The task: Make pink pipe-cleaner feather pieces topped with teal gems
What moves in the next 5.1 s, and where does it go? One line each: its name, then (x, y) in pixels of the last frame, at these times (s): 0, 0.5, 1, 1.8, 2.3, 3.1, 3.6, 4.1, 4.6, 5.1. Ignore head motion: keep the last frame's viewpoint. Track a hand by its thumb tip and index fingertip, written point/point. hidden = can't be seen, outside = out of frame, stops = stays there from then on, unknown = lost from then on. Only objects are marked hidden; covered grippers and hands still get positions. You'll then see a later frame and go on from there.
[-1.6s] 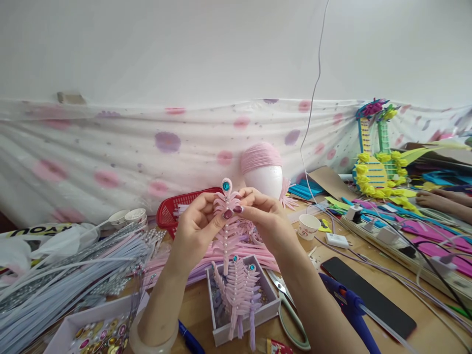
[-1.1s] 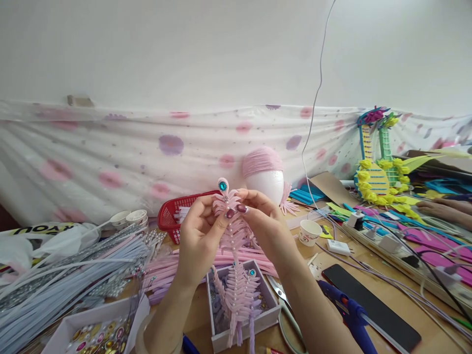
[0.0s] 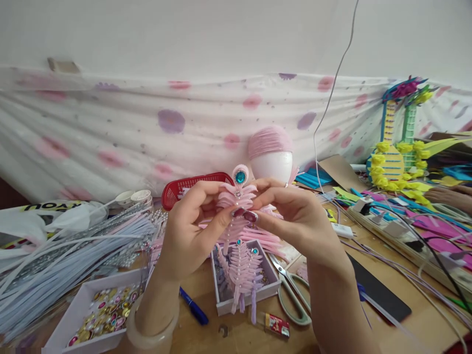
pink pipe-cleaner feather with teal gem: (237, 206) (237, 200) (234, 194) (239, 204) (240, 205) (235, 208) (234, 206) (227, 195) (226, 196) (229, 190)
left hand: (235, 208)/(232, 191) (240, 202)/(236, 190) (238, 193)/(227, 180) (241, 195)/(235, 187) (243, 198)/(238, 189) (240, 205)/(233, 189) (239, 203)/(231, 189) (233, 189)/(226, 180) (230, 191)/(224, 180) (239, 198)/(235, 187)
right hand: (248, 214)/(249, 215) (243, 208)/(248, 210) (244, 192)/(248, 196) (255, 198)/(252, 211) (260, 207)/(260, 211) (252, 198)/(246, 209) (242, 202)/(248, 204) (245, 188)/(243, 190) (233, 198)/(234, 201) (236, 198)/(236, 200)

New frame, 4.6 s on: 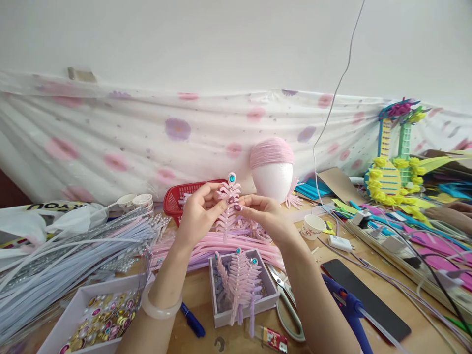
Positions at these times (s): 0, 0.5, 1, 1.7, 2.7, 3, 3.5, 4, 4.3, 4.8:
pink pipe-cleaner feather with teal gem: (229, 205) (232, 199) (239, 203) (233, 196) (233, 195) (229, 200) (227, 203) (236, 200) (239, 202) (242, 197)
left hand: (233, 199)/(227, 188) (242, 207)/(238, 196) (248, 217)/(244, 206) (248, 209)/(237, 194) (244, 206)/(234, 192) (240, 205)/(233, 194) (237, 203)/(233, 195) (244, 203)/(241, 193) (250, 210)/(242, 196) (255, 208)/(240, 193)
right hand: (236, 207)/(236, 210) (238, 207)/(238, 208) (246, 215)/(246, 217) (243, 203)/(247, 207) (244, 202)/(243, 207) (242, 205)/(237, 208) (248, 207)/(239, 206) (253, 206)/(248, 207) (252, 206)/(252, 204) (261, 202)/(254, 204)

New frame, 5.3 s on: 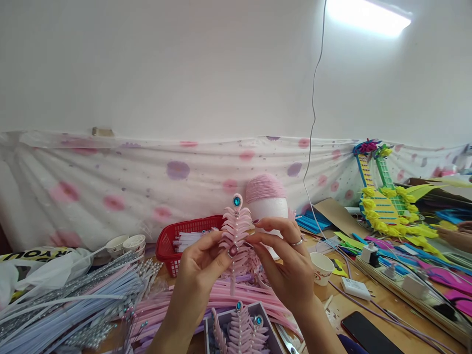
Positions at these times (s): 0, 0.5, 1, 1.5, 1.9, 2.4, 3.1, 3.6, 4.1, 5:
pink pipe-cleaner feather with teal gem: (236, 234) (233, 231) (230, 229) (231, 229) (231, 229) (230, 228) (231, 229) (227, 229) (233, 234) (227, 227)
left hand: (241, 248)/(231, 234) (234, 244)/(222, 220) (233, 240)/(220, 221) (231, 240)/(222, 223) (233, 240)/(223, 223) (233, 238)/(221, 221) (236, 239)/(222, 225) (230, 237)/(217, 224) (233, 240)/(222, 225) (228, 240)/(211, 228)
right hand: (257, 240)/(249, 241) (250, 239)/(244, 239) (261, 238)/(253, 236) (249, 241)/(237, 241) (246, 239)/(241, 240) (250, 236)/(245, 238) (252, 238)/(244, 240) (258, 242)/(249, 245) (248, 248)/(240, 253) (251, 242)/(244, 243)

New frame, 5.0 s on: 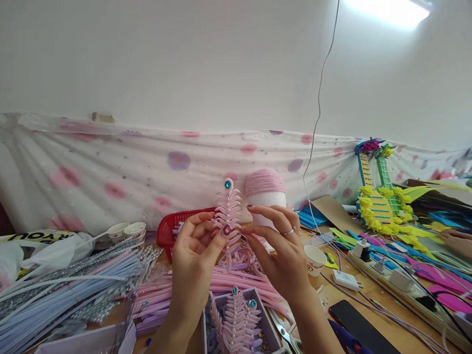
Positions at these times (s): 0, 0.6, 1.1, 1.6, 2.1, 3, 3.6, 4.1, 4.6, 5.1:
pink pipe-cleaner feather with teal gem: (228, 215) (224, 216) (229, 218) (230, 216) (229, 212) (223, 209) (222, 209) (217, 207) (236, 207) (229, 204)
left hand: (229, 227)/(212, 217) (224, 226)/(207, 214) (226, 224)/(212, 214) (228, 224)/(212, 214) (233, 233)/(214, 211) (230, 229)/(206, 207) (230, 230)/(208, 209) (225, 227)/(203, 208) (232, 230)/(220, 214) (230, 223)/(215, 213)
right hand: (250, 231)/(244, 232) (253, 232)/(245, 234) (243, 238)/(232, 242) (242, 236)/(235, 238) (252, 228)/(242, 229) (251, 231)/(238, 232) (248, 232)/(241, 233) (244, 234)/(236, 235) (244, 229)/(244, 230) (237, 226)/(237, 234)

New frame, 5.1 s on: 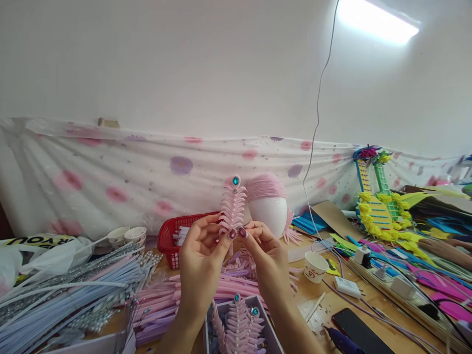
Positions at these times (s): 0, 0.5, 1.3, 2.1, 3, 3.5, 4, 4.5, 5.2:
pink pipe-cleaner feather with teal gem: (233, 209) (246, 220) (256, 233) (231, 290) (209, 249) hidden hidden hidden hidden
pink pipe-cleaner feather with teal gem: (218, 324) (218, 324) (218, 324) (218, 324) (218, 324) (218, 324) (218, 324) (219, 274) (236, 241)
pink pipe-cleaner feather with teal gem: (237, 325) (237, 325) (237, 325) (237, 325) (237, 325) (237, 325) (237, 325) (226, 300) (239, 284)
pink pipe-cleaner feather with teal gem: (251, 332) (251, 332) (251, 332) (251, 332) (251, 332) (251, 332) (251, 332) (241, 298) (248, 298)
left hand: (234, 229)/(219, 218) (244, 242)/(232, 225) (259, 252)/(249, 235) (237, 314)/(225, 279) (212, 250)/(206, 243) (228, 277)/(227, 274) (212, 315)/(222, 306) (207, 253)/(203, 247) (236, 281)/(233, 267)
right hand: (242, 231)/(241, 240) (253, 227)/(251, 233) (259, 221)/(255, 223) (273, 263)/(271, 267) (284, 266)/(278, 267) (285, 265)/(279, 265) (271, 271)/(268, 273) (231, 259)/(229, 235) (234, 242)/(233, 242)

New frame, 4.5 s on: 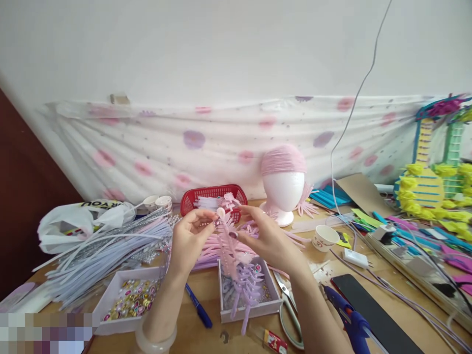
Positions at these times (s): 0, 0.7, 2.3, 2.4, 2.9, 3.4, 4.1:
pink pipe-cleaner feather with teal gem: (226, 240) (244, 215) (277, 208) (276, 208) (261, 226) (239, 225) (246, 235)
pink pipe-cleaner feather with teal gem: (231, 260) (244, 248) hidden (246, 254) (248, 269) stops
pink pipe-cleaner feather with teal gem: (243, 260) (251, 259) hidden hidden (234, 261) stops
left hand: (217, 223)/(214, 218) (242, 246)/(241, 234) unknown
right hand: (238, 229)/(237, 209) (241, 216)/(242, 215) (279, 212)/(273, 209) (278, 214)/(272, 210) (262, 227)/(258, 220) (236, 234)/(231, 236) (244, 235)/(247, 241)

